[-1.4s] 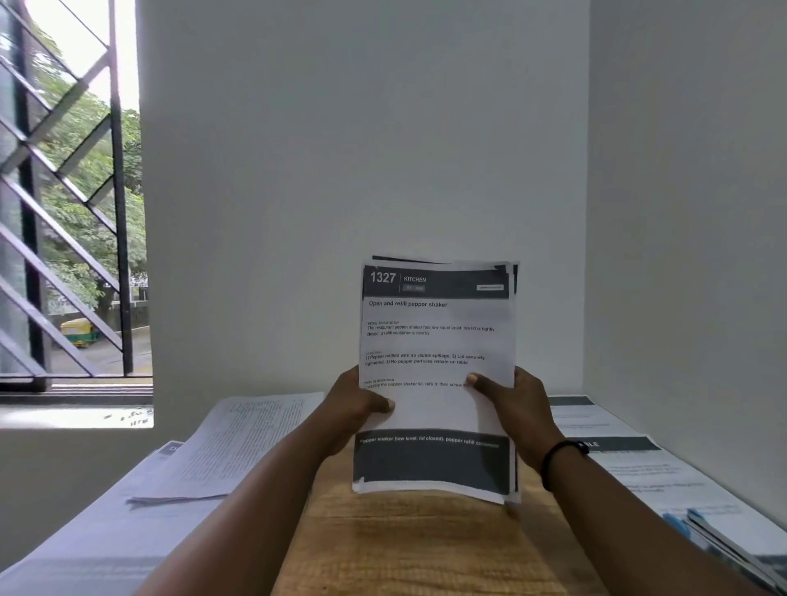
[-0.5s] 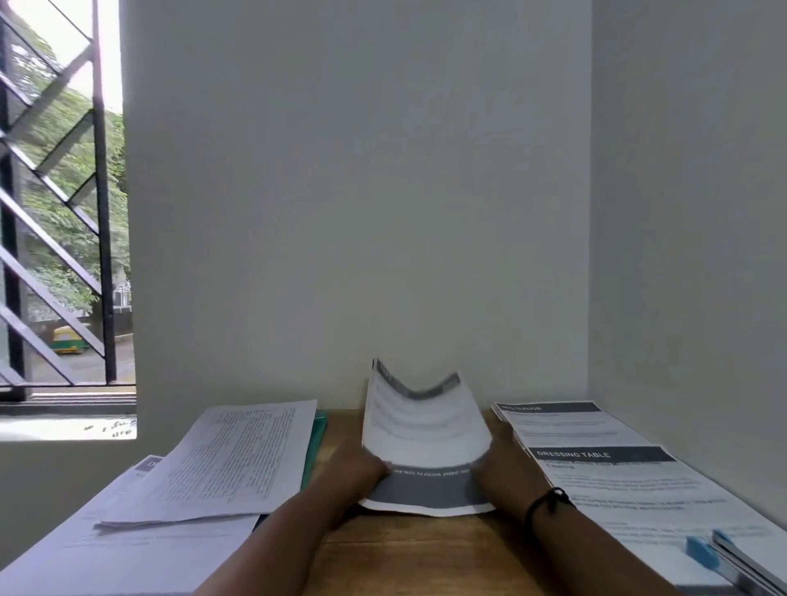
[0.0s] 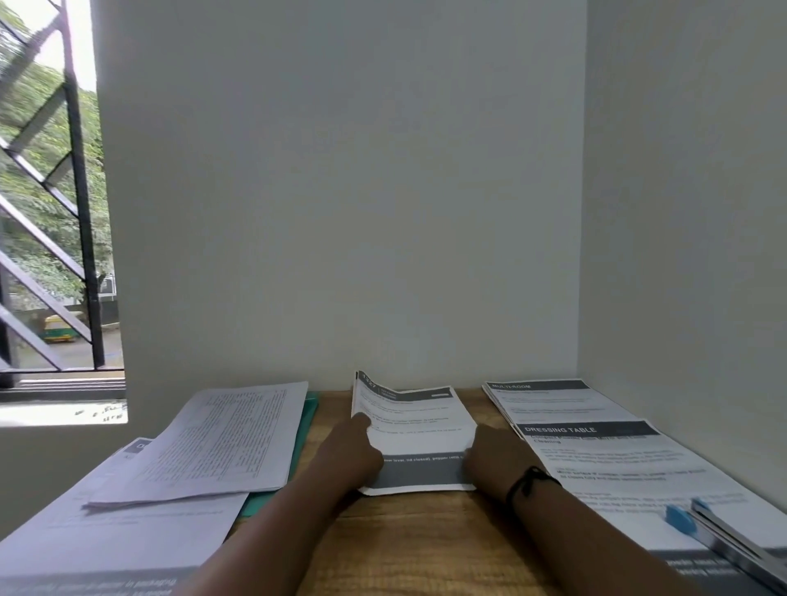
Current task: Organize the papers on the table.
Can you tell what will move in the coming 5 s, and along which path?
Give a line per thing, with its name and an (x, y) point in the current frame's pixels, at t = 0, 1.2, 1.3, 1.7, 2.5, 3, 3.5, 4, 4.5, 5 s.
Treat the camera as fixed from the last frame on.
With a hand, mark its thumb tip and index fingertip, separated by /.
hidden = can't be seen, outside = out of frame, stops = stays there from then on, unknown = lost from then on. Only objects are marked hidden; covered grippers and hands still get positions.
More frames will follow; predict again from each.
sheets printed with a table: (215, 442) (215, 442) (215, 442) (215, 442) (215, 442) (220, 443) (213, 437) (372, 439) (461, 525) (446, 541)
left hand: (375, 451)/(372, 417) (377, 439)/(359, 423) (376, 437)/(354, 420) (386, 424)/(363, 411) (163, 452)/(132, 448) (174, 474)/(140, 470) (156, 473)/(147, 471) (320, 462)/(322, 456) (405, 552)/(372, 508) (188, 468)/(134, 474)
right hand: (472, 449)/(474, 441) (487, 451)/(480, 444) (487, 451)/(483, 444) (533, 442)/(544, 447) (282, 459)/(288, 462) (285, 468)/(288, 463) (275, 454)/(276, 449) (468, 465)/(464, 457) (573, 559)/(589, 567) (301, 510)/(322, 508)

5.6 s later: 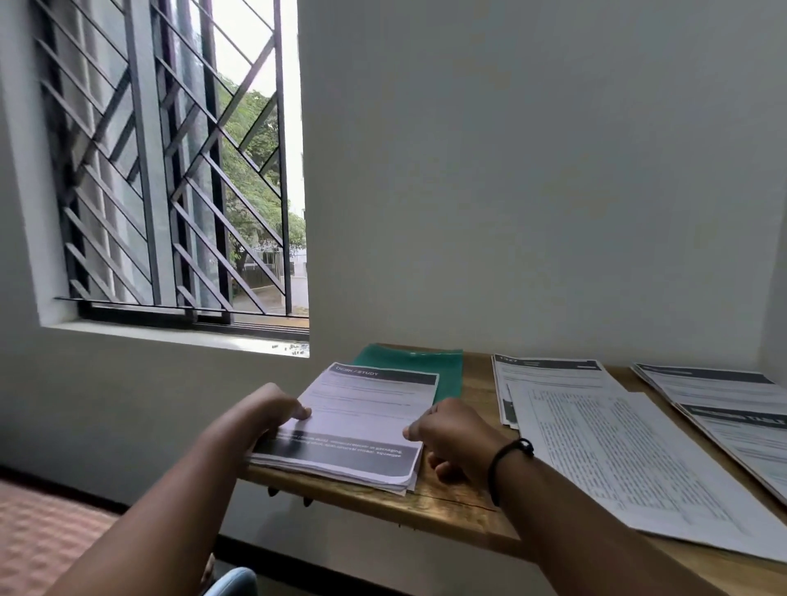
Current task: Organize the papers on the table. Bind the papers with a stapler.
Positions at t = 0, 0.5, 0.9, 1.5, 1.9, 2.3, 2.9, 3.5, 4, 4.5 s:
paper stack headed Desk / Study: (354, 420) (368, 412) (430, 317) (433, 324) (635, 283) (712, 367) (685, 393) (710, 397) (706, 393) (680, 394)
left hand: (310, 417)/(287, 418) (320, 393)/(327, 375) (372, 347)/(375, 317) (396, 393)/(386, 367) (505, 308)/(498, 296) (583, 380)/(588, 375) (581, 379)/(537, 353) (709, 419)/(704, 403) (775, 431)/(726, 400) (784, 447)/(705, 415)
right hand: (408, 435)/(416, 436) (410, 419)/(431, 409) (479, 331)/(478, 323) (489, 381)/(484, 372) (621, 364)/(617, 353) (644, 403)/(630, 399) (679, 421)/(712, 440) outside outside outside

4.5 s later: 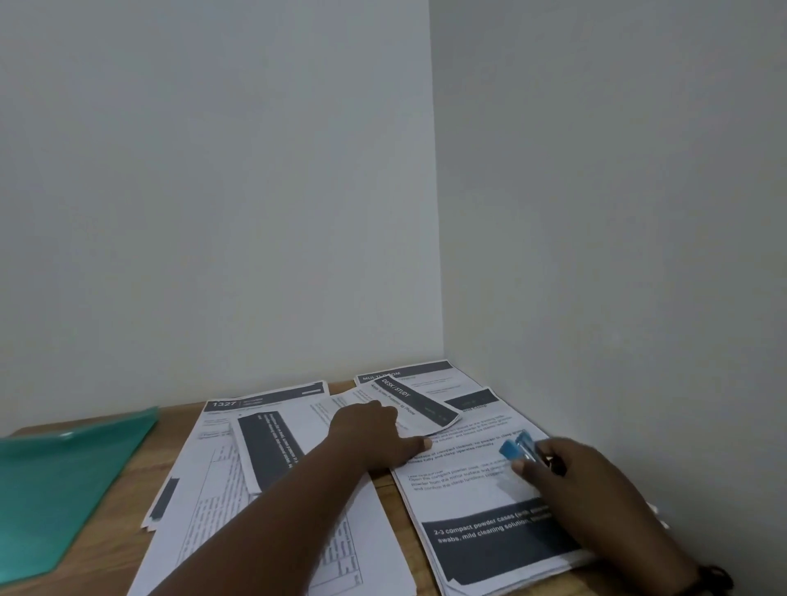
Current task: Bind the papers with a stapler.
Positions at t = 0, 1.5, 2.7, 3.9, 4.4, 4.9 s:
paper stack headed Desk / Study: (332, 424) (332, 390) (198, 398) (219, 320) (234, 359) (231, 346)
blue and silver stapler: (531, 455) (427, 343) (317, 353) (301, 363) (312, 385) (305, 392)
left hand: (431, 440)/(390, 422) (407, 366)/(385, 374) (146, 424)/(168, 399) (154, 391)/(156, 385) (233, 413)/(223, 390) (231, 417)/(230, 367)
right hand: (507, 443)/(517, 453) (415, 355)/(418, 358) (296, 354)/(303, 360) (285, 372)/(285, 373) (281, 388)/(284, 385) (278, 385)/(282, 384)

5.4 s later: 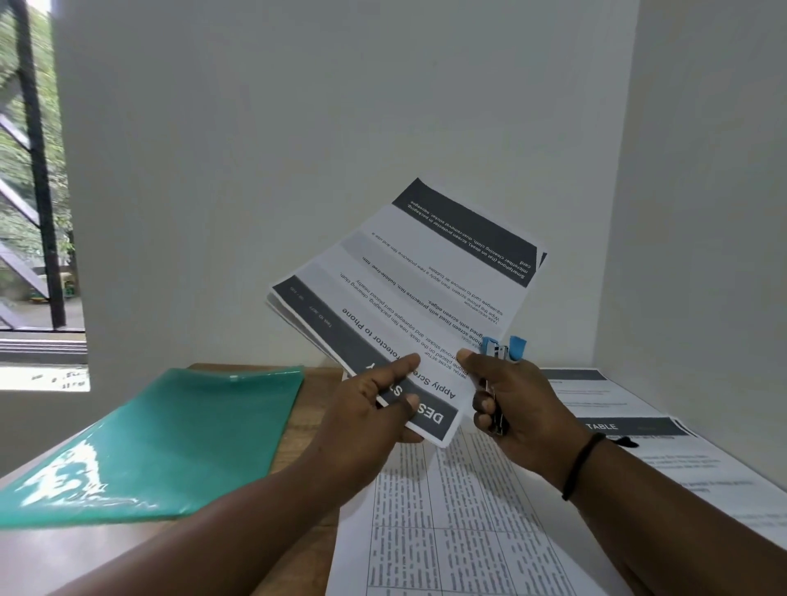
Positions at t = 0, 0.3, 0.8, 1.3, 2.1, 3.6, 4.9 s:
paper stack headed Desk / Study: (412, 305) (341, 273) (350, 332) (346, 347) (362, 351) (330, 358) (220, 433)
blue and silver stapler: (498, 375) (464, 393) (439, 389) (441, 398) (436, 412) (417, 433) (480, 423)
left hand: (414, 394)/(421, 357) (374, 358)/(366, 312) (384, 366)/(363, 313) (402, 388)/(378, 322) (419, 403)/(405, 333) (354, 390)/(345, 355) (404, 468)/(347, 466)
right hand: (458, 351)/(459, 359) (459, 365)/(434, 384) (418, 379)/(419, 368) (431, 388)/(420, 384) (426, 408)/(410, 401) (408, 443)/(390, 401) (456, 446)/(483, 424)

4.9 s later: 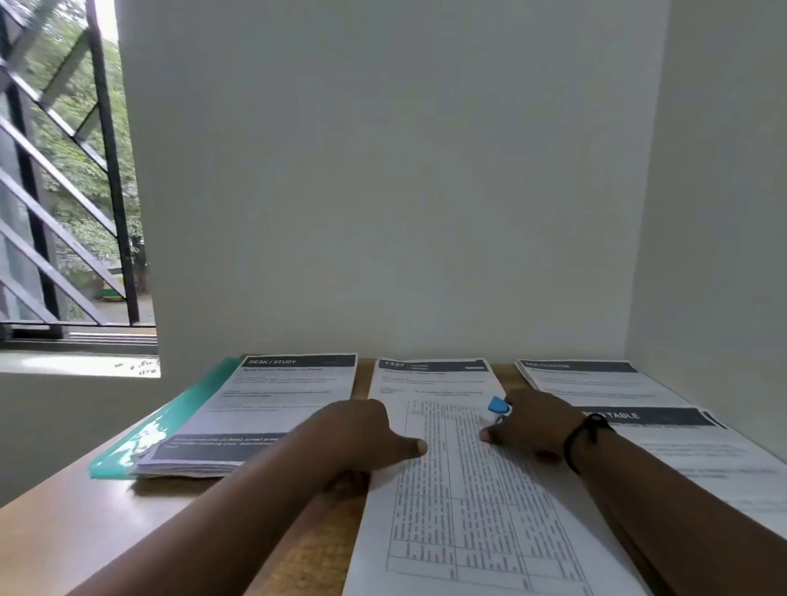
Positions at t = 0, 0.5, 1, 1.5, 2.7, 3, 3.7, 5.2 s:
sheets printed with a table: (473, 492) (477, 488) (481, 490) (475, 473) (473, 514) (460, 511) (453, 513) (406, 511)
blue and silver stapler: (500, 409) (499, 408) (505, 407) (520, 391) (508, 405) (523, 398) (530, 414) (393, 563)
left hand: (426, 445)/(377, 443) (429, 478)/(385, 462) (428, 514)/(375, 491) (426, 477)/(414, 431) (427, 481)/(393, 465) (434, 514)/(379, 476) (419, 482)/(367, 448) (398, 489)/(382, 471)
right hand: (477, 430)/(505, 411) (478, 433)/(509, 423) (479, 431)/(514, 401) (485, 404)/(515, 397) (488, 448)/(517, 422) (500, 431)/(528, 422) (520, 457)/(529, 433) (420, 563)/(415, 518)

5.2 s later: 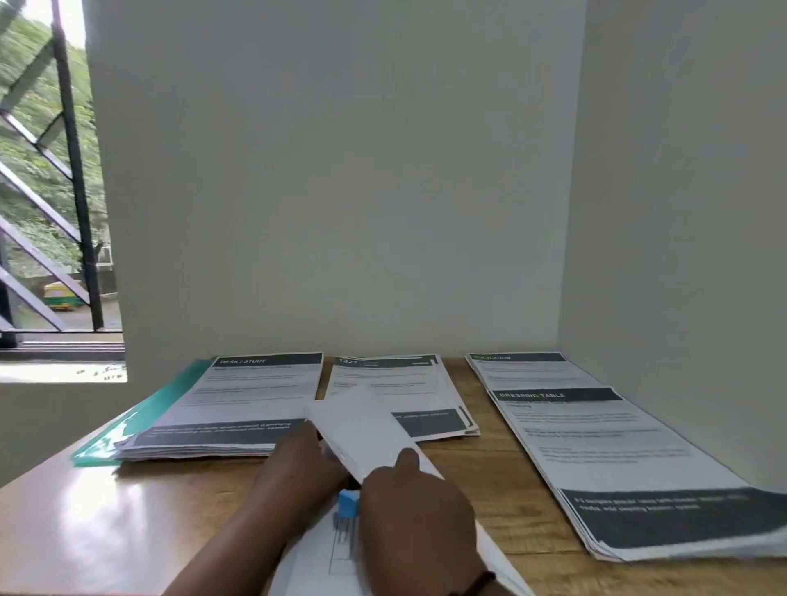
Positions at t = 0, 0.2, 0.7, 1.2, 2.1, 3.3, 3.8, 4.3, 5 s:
sheets printed with a table: (363, 473) (374, 478) (407, 365) (414, 344) (416, 349) (358, 318) (369, 330) (369, 377) (380, 396)
blue and silver stapler: (349, 504) (404, 444) (539, 355) (514, 352) (511, 348) (516, 381) (478, 347) (456, 349) (486, 328)
left hand: (356, 456)/(342, 440) (365, 469)/(335, 437) (337, 297)/(345, 289) (371, 276)/(367, 278) (373, 318)/(370, 303) (327, 333)/(331, 319) (324, 341)/(335, 334) (329, 379)/(338, 373) (339, 384)/(349, 380)
right hand: (370, 500)/(367, 472) (418, 443)/(408, 429) (494, 359)/(495, 351) (482, 349)/(487, 341) (480, 340)/(488, 343) (472, 357)/(469, 365) (447, 356)/(452, 364) (429, 355)/(439, 366) (455, 330)/(467, 330)

